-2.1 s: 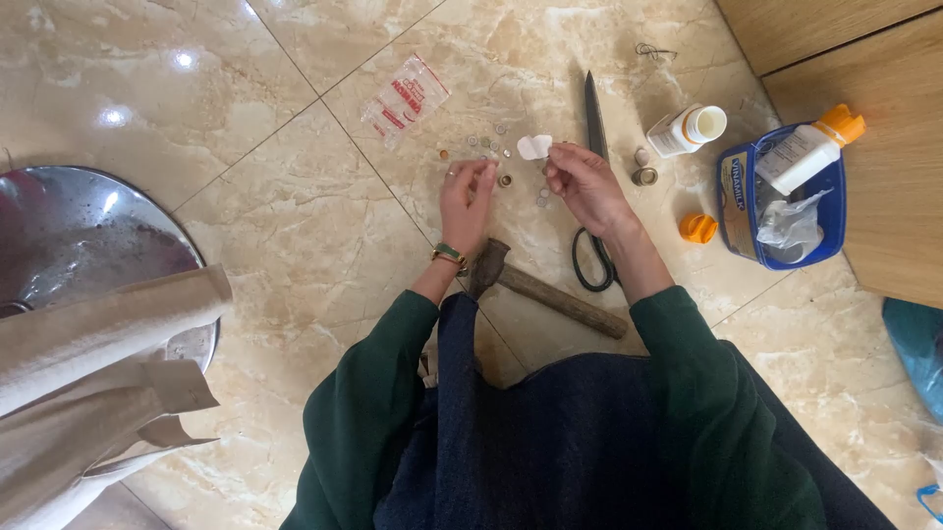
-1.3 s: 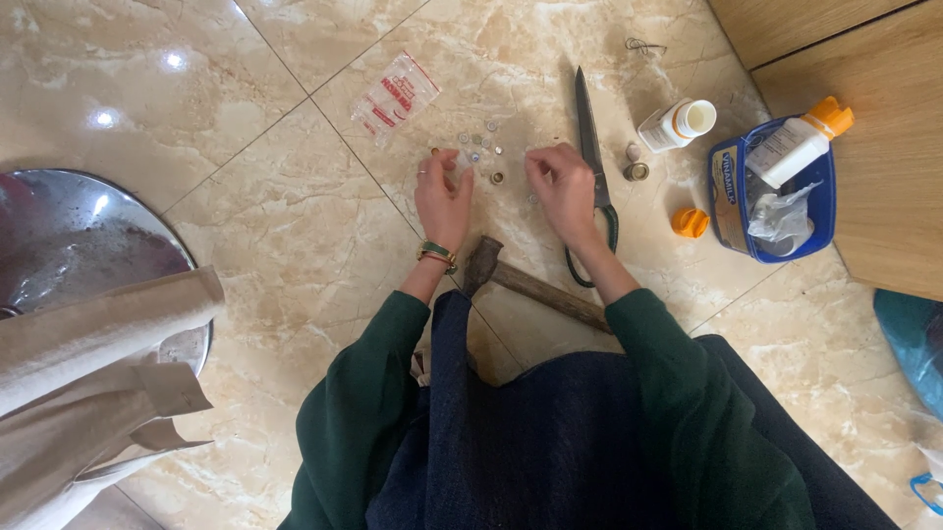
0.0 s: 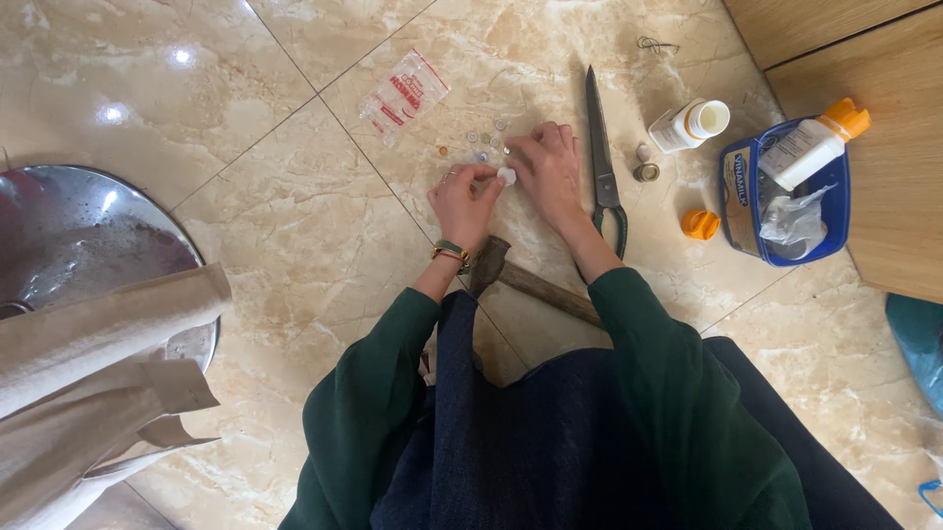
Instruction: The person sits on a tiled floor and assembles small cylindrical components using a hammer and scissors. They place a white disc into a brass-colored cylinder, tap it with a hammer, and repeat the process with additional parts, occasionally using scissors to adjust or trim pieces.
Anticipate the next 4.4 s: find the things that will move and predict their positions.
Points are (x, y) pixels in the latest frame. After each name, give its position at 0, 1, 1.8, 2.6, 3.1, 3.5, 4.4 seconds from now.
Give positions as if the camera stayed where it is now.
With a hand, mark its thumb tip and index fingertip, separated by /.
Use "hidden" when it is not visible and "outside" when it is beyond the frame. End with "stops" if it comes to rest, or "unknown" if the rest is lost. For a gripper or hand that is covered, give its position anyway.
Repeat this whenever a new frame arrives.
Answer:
large black scissors: (603, 171) (603, 171) (603, 171) (603, 171) (648, 196) (664, 261) (672, 286)
white fabric disc: (505, 177) (595, 149) (584, 156) (545, 142) (539, 139) (540, 146) (534, 146)
left hand: (505, 180)/(495, 179) (585, 162)/(585, 151) (590, 168)/(587, 146) (549, 147)/(548, 132) (535, 143)/(537, 127) (539, 150)/(539, 138) (534, 150)/(527, 139)
right hand: (510, 158)/(509, 146) (605, 157)/(591, 156) (579, 166)/(584, 157) (611, 245)/(620, 197) (626, 236)/(646, 195) (626, 228)/(589, 214) (622, 241)/(577, 210)

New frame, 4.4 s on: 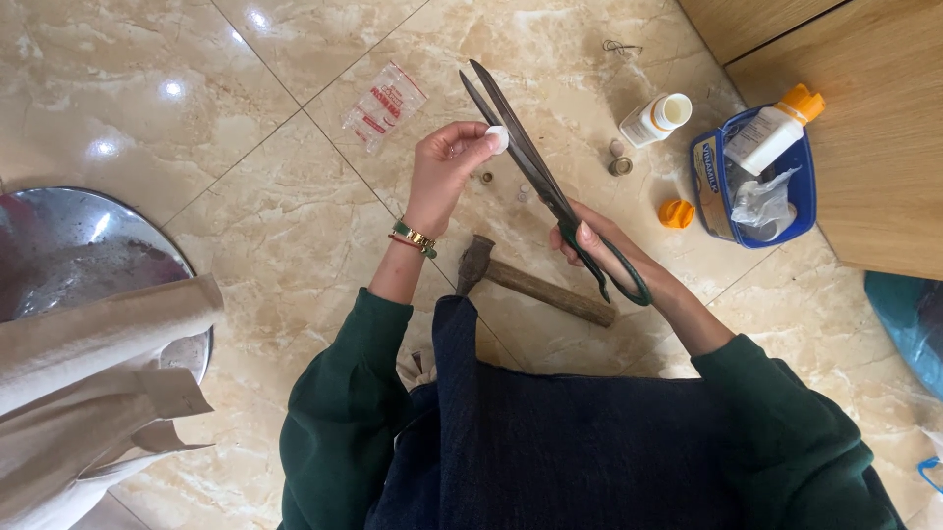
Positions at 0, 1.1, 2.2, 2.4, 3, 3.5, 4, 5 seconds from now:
large black scissors: (548, 185) (549, 187) (544, 180) (537, 186) (513, 192) (514, 190) (522, 187) (561, 171)
white fabric disc: (497, 138) (493, 139) (479, 116) (482, 115) (467, 110) (473, 113) (478, 107) (484, 134)
left hand: (496, 141)/(491, 132) (494, 138)/(489, 135) (473, 117)/(471, 115) (477, 120)/(475, 119) (468, 121)/(465, 115) (476, 123)/(473, 117) (478, 113)/(483, 107) (484, 135)/(479, 135)
right hand: (583, 219)/(544, 197) (575, 225)/(550, 192) (570, 217)/(548, 187) (567, 221)/(542, 193) (536, 240)/(522, 204) (533, 239)/(523, 202) (537, 241)/(526, 197) (564, 214)/(567, 181)

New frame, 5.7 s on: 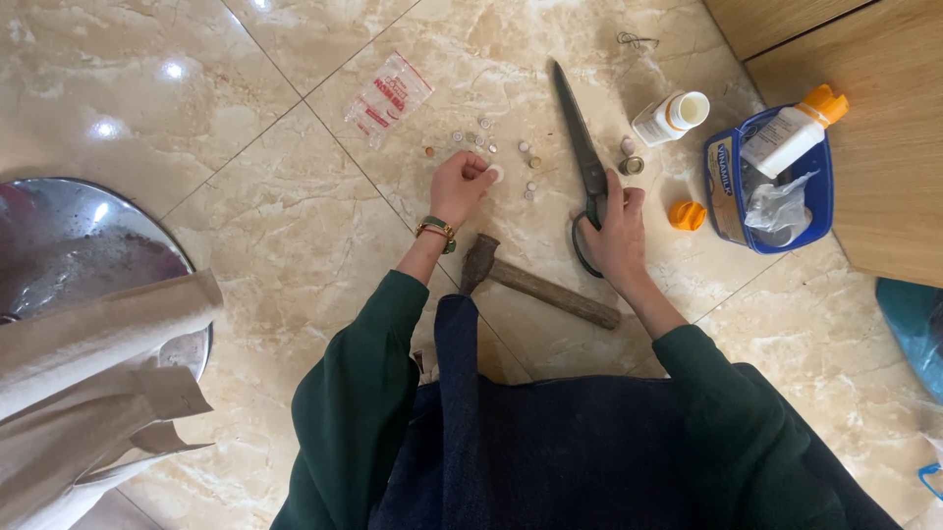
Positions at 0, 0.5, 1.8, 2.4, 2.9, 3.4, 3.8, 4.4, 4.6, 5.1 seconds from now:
large black scissors: (591, 169) (561, 143) stops
brass cylinder sleeve: (535, 162) (535, 162) hidden hidden hidden hidden hidden (530, 160) (513, 166) (491, 169)
small silver button cap: (523, 146) (523, 146) (497, 142) (497, 152) (496, 159) (494, 167) (493, 172) (493, 172) (493, 172) hidden
left hand: (493, 173)/(485, 169) (492, 174)/(484, 170) (464, 164)/(465, 161) (486, 173)/(474, 169) stops
right hand: (572, 213)/(610, 169) (555, 181)/(559, 158) (497, 126)/(504, 130) (494, 147)/(498, 140) (496, 159)/(497, 151) (490, 164)/(496, 163) (510, 164)/(510, 149) (529, 163)/(535, 153) (513, 166)/(517, 159) (491, 170)/(491, 164)

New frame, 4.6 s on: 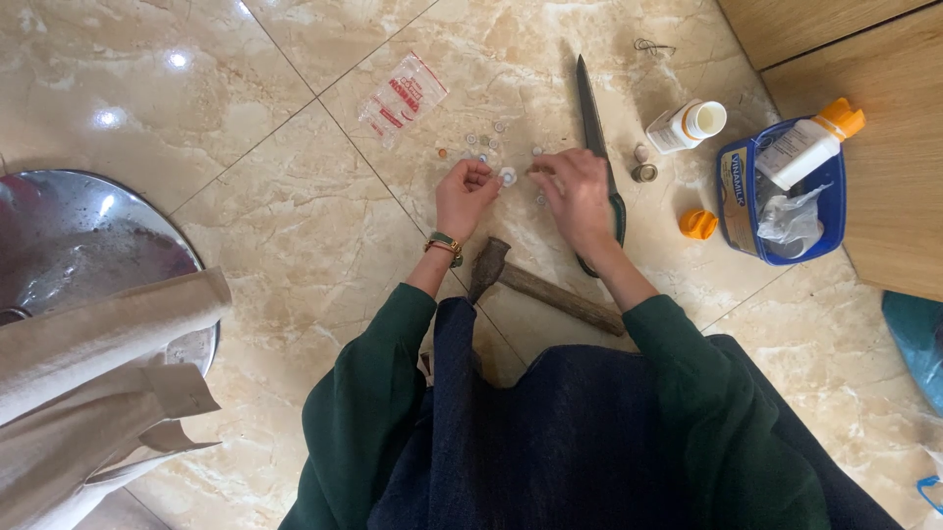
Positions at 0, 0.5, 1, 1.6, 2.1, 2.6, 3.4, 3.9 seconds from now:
brass cylinder sleeve: (530, 172) (508, 175) stops
right hand: (531, 173)/(535, 166) (508, 176)/(509, 170) (508, 176)/(510, 168) (506, 176)/(508, 170) (504, 177)/(507, 175) (532, 151)/(540, 144) (505, 184)/(499, 174) (507, 181)/(510, 165)

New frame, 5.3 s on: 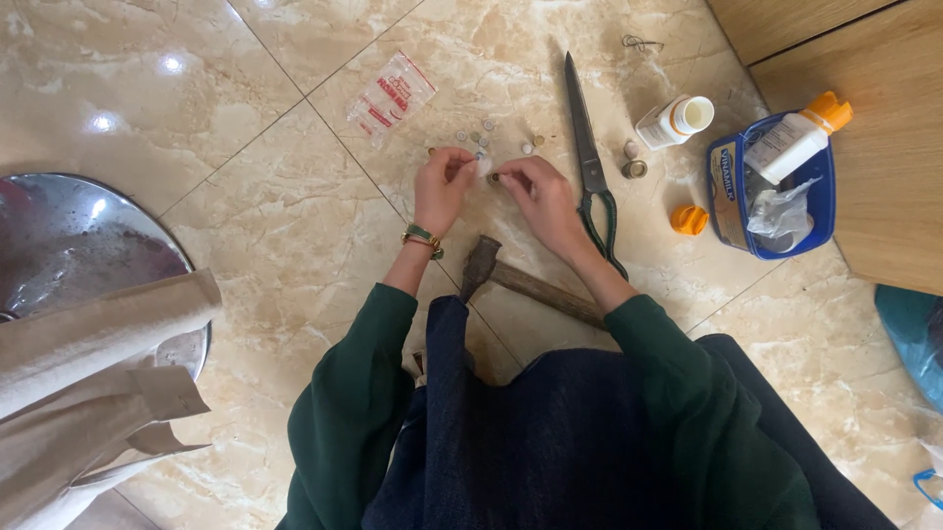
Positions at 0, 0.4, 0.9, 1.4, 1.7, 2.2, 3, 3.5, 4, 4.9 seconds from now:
left hand: (472, 166)/(471, 161) (480, 166)/(482, 154) (486, 169)/(489, 150) (488, 171)/(492, 152) (479, 157)/(491, 148) (494, 167)/(495, 150) (495, 170)/(488, 149) (489, 181)/(494, 168) stops

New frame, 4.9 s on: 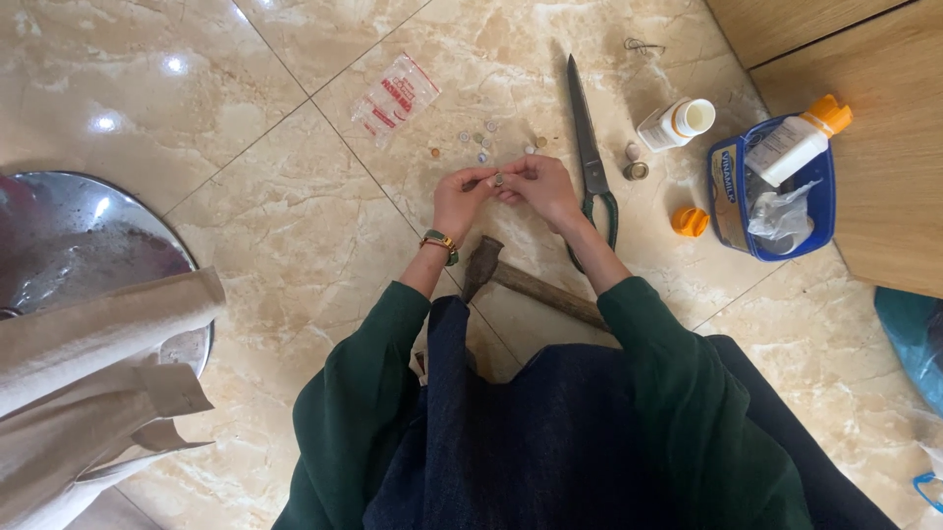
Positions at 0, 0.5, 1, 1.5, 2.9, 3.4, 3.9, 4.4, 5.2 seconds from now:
wooden-handled hammer: (535, 289) (535, 289) (535, 289) (535, 289) (535, 289) (535, 289) (535, 289) (537, 286) (531, 200)
right hand: (503, 178)/(502, 174) (506, 177)/(505, 172) (502, 174)/(498, 166) (494, 182)/(490, 182) (508, 163)/(504, 163) (496, 174)/(501, 179) (499, 182)/(520, 171) (520, 288)/(524, 261) (518, 203)/(534, 195)

